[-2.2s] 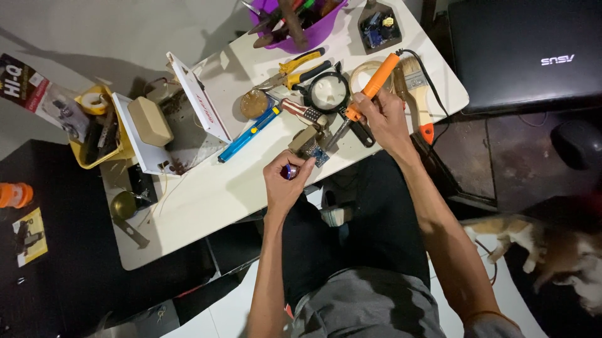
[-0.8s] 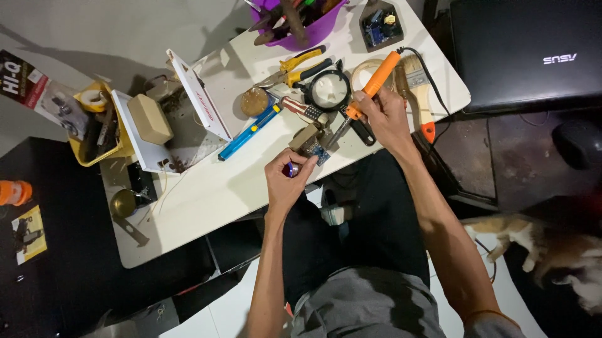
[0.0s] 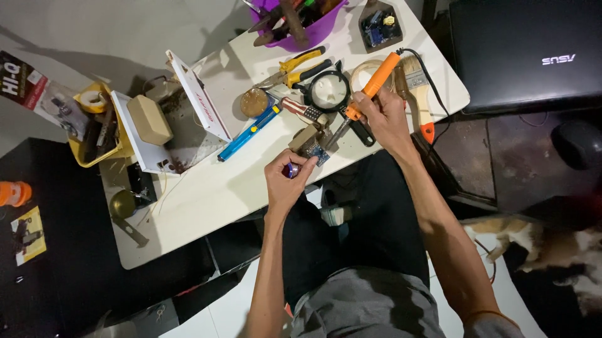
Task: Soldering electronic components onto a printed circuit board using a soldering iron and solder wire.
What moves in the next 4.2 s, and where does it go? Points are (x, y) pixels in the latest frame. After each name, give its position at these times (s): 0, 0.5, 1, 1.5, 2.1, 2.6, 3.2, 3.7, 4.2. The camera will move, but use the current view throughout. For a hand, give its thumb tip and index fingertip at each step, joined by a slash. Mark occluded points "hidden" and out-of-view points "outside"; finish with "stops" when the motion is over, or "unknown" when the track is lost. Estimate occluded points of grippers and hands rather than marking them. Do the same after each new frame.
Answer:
left hand: (319, 158)/(309, 166) (318, 157)/(309, 165) (318, 157)/(310, 166) (319, 158)/(310, 166) (319, 158)/(310, 166) (320, 157)/(310, 166) (319, 158)/(311, 165) (309, 153)/(307, 167) (303, 152)/(306, 167)

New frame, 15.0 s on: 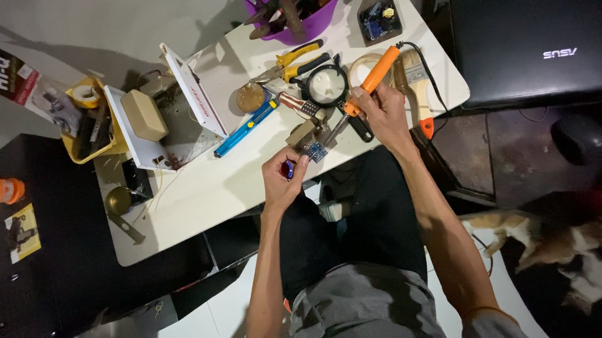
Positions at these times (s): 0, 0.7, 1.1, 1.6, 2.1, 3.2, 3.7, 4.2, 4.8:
orange soldering iron: (369, 84) (368, 84) (369, 84) (368, 86) (370, 85) (371, 85) (368, 86) (370, 86) (401, 162)
right hand: (358, 89)/(358, 102) (357, 89)/(359, 105) (356, 88)/(357, 105) (357, 89)/(358, 105) (358, 90)/(358, 105) (359, 89)/(357, 102) (357, 89)/(353, 101) (360, 88)/(358, 103) (389, 150)/(389, 149)

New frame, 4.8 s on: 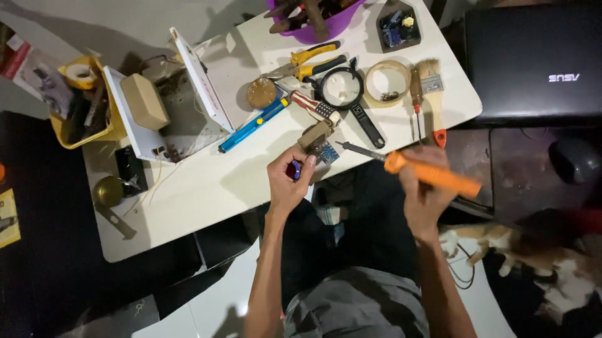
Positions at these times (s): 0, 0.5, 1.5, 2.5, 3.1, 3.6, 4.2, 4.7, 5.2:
orange soldering iron: (419, 170) (385, 220) (378, 215) (380, 214) (381, 215) (380, 213) stops
right hand: (408, 157)/(406, 156) (374, 209)/(385, 204) (365, 206)/(373, 200) (367, 204)/(375, 200) (368, 206)/(378, 200) (367, 204)/(375, 199) (367, 203)/(375, 198) stops

